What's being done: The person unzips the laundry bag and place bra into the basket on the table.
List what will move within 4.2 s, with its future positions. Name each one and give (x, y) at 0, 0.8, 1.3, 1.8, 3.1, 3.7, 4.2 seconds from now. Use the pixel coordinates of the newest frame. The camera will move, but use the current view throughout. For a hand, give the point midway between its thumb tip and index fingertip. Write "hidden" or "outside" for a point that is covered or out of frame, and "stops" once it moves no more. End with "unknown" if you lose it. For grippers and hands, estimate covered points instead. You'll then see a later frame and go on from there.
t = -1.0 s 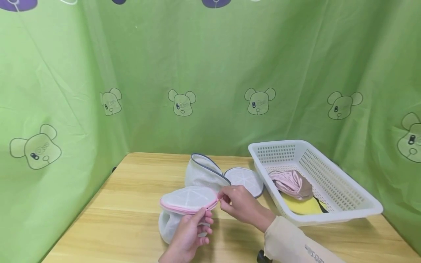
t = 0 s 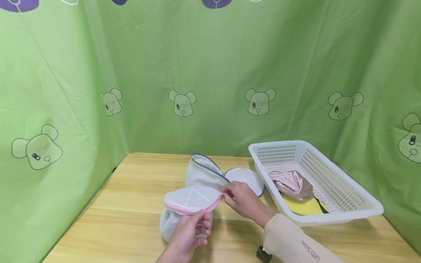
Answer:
white mesh laundry bag with pink zipper: (187, 210) (193, 210) (196, 210) (197, 210) (189, 211) stops
left hand: (218, 212) (217, 215) (217, 218) (214, 217) (228, 208) stops
right hand: (233, 192) (238, 189) (240, 188) (241, 188) (230, 206) (233, 203) (235, 199)

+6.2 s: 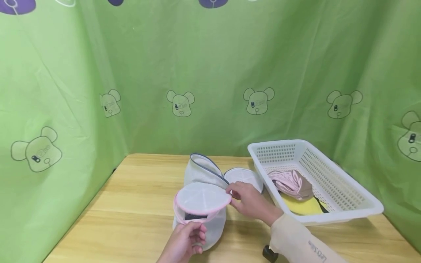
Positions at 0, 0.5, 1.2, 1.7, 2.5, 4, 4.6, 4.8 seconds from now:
white mesh laundry bag with pink zipper: (201, 214) (205, 213) (205, 212) (206, 217) (204, 220) (202, 222) stops
black bra: (195, 216) (195, 216) (195, 216) (195, 216) (199, 207) (193, 212) (194, 210) (194, 208)
left hand: (215, 225) (215, 236) (216, 239) (217, 239) (217, 237) (196, 219) (199, 220) (201, 222)
right hand: (237, 194) (247, 176) (253, 178) (234, 185) (214, 205) (208, 221) (210, 216) (212, 213)

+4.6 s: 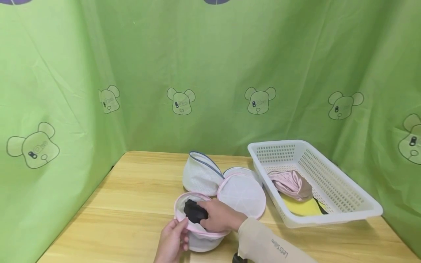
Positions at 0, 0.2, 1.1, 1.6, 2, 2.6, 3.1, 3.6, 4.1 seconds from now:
black bra: (196, 212) (196, 210) (193, 218) (196, 213) (196, 208) (198, 205) (200, 201) (201, 199) (202, 197)
right hand: (210, 216) (211, 213) (206, 220) (212, 215) (213, 209) (213, 203) (215, 198) stops

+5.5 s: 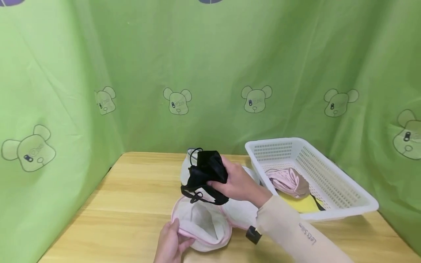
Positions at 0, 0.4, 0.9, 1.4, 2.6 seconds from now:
black bra: (208, 175) (218, 169) (236, 164) (257, 161) (306, 168)
right hand: (219, 172) (229, 167) (247, 163) (269, 159) (318, 169)

